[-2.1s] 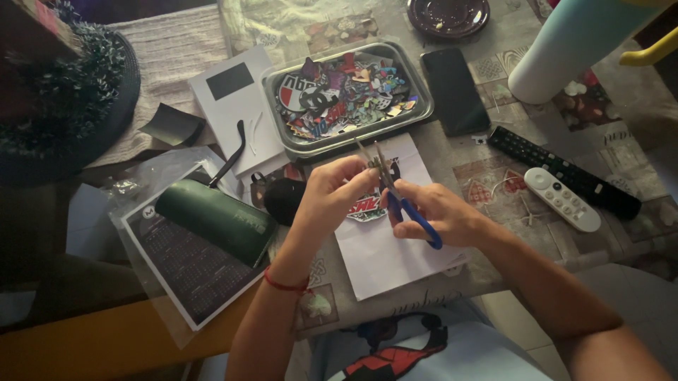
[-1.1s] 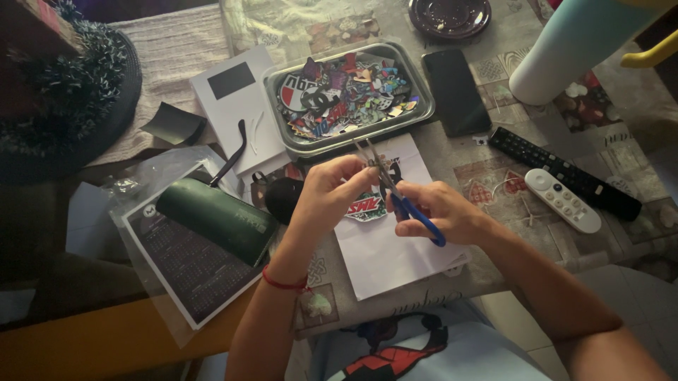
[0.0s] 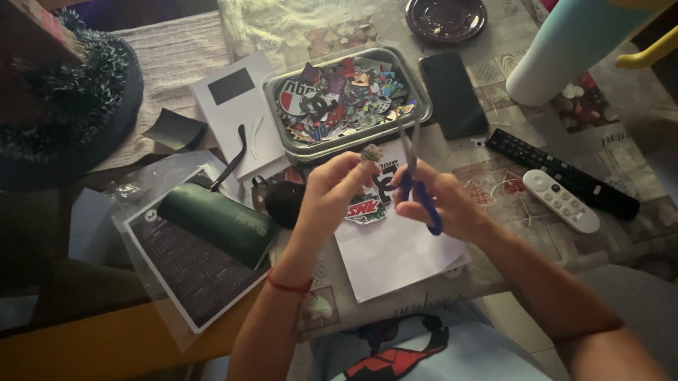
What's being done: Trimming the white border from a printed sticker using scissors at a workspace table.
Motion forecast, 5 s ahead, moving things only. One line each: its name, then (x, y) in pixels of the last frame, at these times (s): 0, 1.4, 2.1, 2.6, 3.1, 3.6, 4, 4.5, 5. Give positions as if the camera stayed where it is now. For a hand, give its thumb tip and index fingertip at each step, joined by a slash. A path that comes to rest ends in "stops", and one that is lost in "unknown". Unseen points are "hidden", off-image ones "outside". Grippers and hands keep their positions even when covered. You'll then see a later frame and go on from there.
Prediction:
blue-handled scissors: (412, 176) (396, 188) stops
small printed sticker: (372, 155) (379, 164) (380, 165) (380, 167) (381, 167) stops
left hand: (371, 164)/(378, 170) (385, 175)/(388, 182) (384, 176)/(385, 184) (387, 178)/(385, 187) (386, 177)/(389, 186) (387, 183)/(393, 190) (387, 179)/(395, 193) (380, 171)/(382, 175) (384, 171)/(385, 173)
right hand: (390, 212)/(391, 186) (386, 226)/(387, 208) (383, 227)/(388, 209) (384, 227)/(389, 210) (385, 227)/(391, 208) (386, 221)/(390, 202) (388, 222)/(391, 201) (389, 225)/(390, 207) (388, 222)/(390, 207)

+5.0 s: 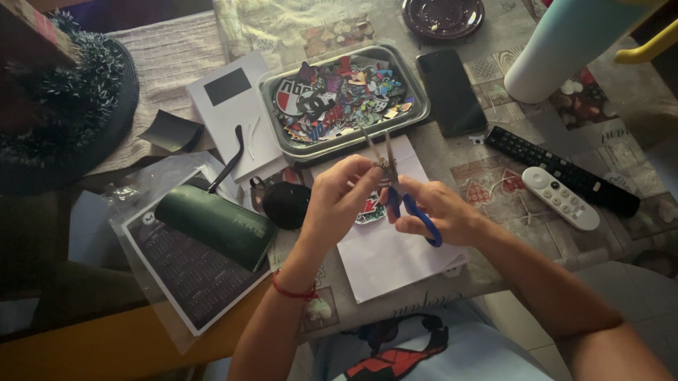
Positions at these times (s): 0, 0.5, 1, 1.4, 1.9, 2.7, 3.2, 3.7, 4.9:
blue-handled scissors: (395, 186) (398, 187) (403, 185) (416, 175) (408, 179) (396, 188) (396, 187) (394, 187) (392, 192)
small printed sticker: (383, 167) (386, 168) (388, 170) (389, 175) (365, 163) (380, 171) (381, 172) (378, 172) (364, 162)
left hand: (381, 172)/(383, 173) (388, 178)/(389, 180) (386, 175)/(388, 179) (385, 178)/(387, 174) (364, 164)/(372, 169) (379, 175)/(380, 170) (381, 175)/(384, 170) (379, 175)/(382, 172) (367, 165)/(368, 168)
right hand: (386, 223)/(388, 207) (388, 225)/(385, 201) (392, 220)/(381, 194) (395, 203)/(397, 180) (422, 208)/(393, 205) (386, 227)/(387, 206) (385, 227)/(387, 207) (384, 226)/(390, 211) (386, 228)/(395, 216)

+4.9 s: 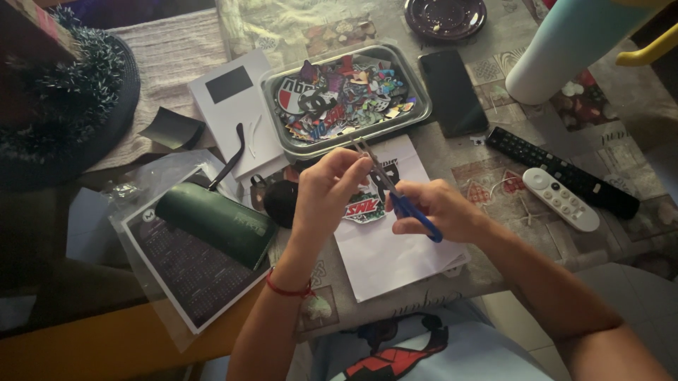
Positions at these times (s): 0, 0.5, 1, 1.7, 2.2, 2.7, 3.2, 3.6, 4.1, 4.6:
small printed sticker: (367, 161) (368, 161) (372, 166) (372, 166) (379, 167) (384, 169) (387, 171) (388, 171) (390, 174) (396, 179)
left hand: (370, 163)/(370, 167) (369, 168)/(372, 165) (373, 171)/(374, 172) (373, 172)/(374, 173) (383, 175)/(383, 177) (392, 180)/(390, 182) (389, 181)/(386, 194) (395, 181)/(385, 187) (384, 175)/(385, 180) (389, 182)/(390, 197)
right hand: (388, 227)/(397, 216) (387, 228)/(394, 213) (386, 233)/(391, 214) (388, 232)/(393, 214) (388, 231)/(391, 210) (391, 229)/(392, 210) (391, 228)/(384, 204) stops

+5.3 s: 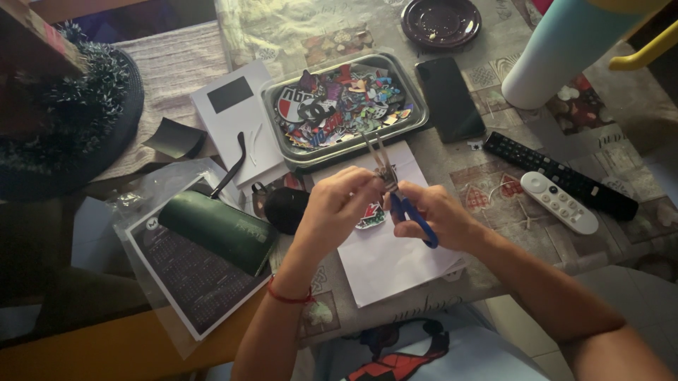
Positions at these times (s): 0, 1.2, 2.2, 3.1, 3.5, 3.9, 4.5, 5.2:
small printed sticker: (387, 182) (380, 179) (369, 171) (361, 168) (361, 166) (356, 160) (371, 171) (385, 177)
left hand: (378, 184)/(382, 190) (374, 176)/(376, 177) (372, 180)/(374, 177) (360, 171)/(360, 172) (360, 168)/(360, 172) (358, 166)/(357, 174) (370, 173)/(369, 177) (390, 186)/(391, 189)

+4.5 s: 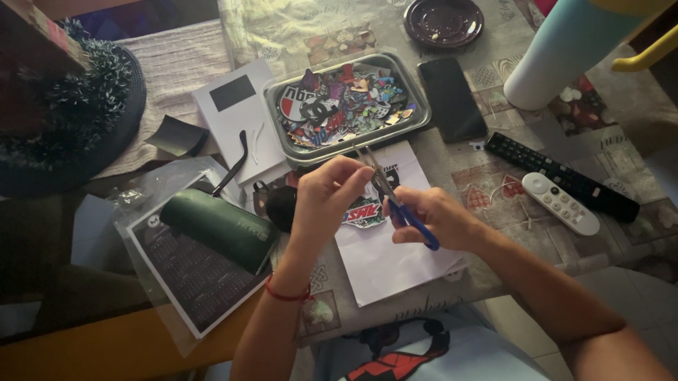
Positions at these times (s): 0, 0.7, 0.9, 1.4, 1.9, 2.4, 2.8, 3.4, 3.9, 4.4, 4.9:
blue-handled scissors: (393, 197) (399, 192) (398, 192) (399, 193) (401, 194) (403, 194) (402, 193) (397, 193) (396, 193) (395, 194) (432, 167)
small printed sticker: (373, 171) (387, 177) (387, 177) (391, 184) (396, 188) (401, 189) (402, 191) (392, 186) (387, 187) (382, 184) (391, 194)
left hand: (372, 173)/(370, 177) (392, 186)/(393, 190) (390, 187)/(389, 191) (384, 180)/(385, 179) (386, 183)/(390, 182) (389, 185)/(387, 188) (392, 188)/(388, 190) (382, 183)/(381, 183) (378, 182)/(377, 182) (371, 180)/(370, 177) (387, 192)/(384, 192)
right hand: (388, 240)/(392, 219) (399, 237)/(388, 213) (396, 239)/(388, 214) (398, 237)/(385, 210) (399, 239)/(387, 215) (395, 240)/(391, 219) (391, 242)/(395, 222) (397, 238)/(396, 218) (395, 239)/(397, 220) (393, 238)/(399, 220) (394, 204)/(396, 176)

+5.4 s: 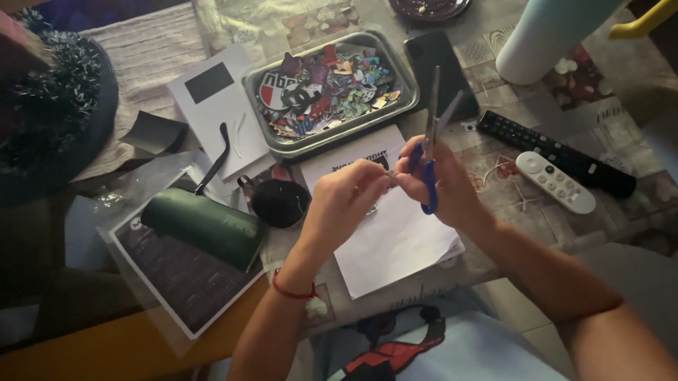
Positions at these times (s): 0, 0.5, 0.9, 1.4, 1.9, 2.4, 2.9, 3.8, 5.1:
blue-handled scissors: (429, 149) (435, 147) (400, 176) (403, 170) (385, 183) (385, 183) (384, 183) (381, 187) (379, 188)
small printed sticker: (390, 176) (395, 178) (378, 172) (364, 161) (366, 162) (366, 162) (367, 163) (356, 159) (353, 158)
left hand: (388, 182)/(387, 178) (387, 177)/(391, 176) (366, 172)/(370, 170) (361, 161)/(359, 161) (360, 158)/(363, 162) (357, 159)/(355, 163) stops
right hand: (393, 179)/(401, 154) (395, 178)/(401, 155) (415, 206)/(375, 207) (397, 203)/(378, 190) (380, 225)/(374, 201) (379, 225)/(377, 208) (379, 224)/(376, 205) (376, 233)/(380, 213) (375, 231)/(380, 213)

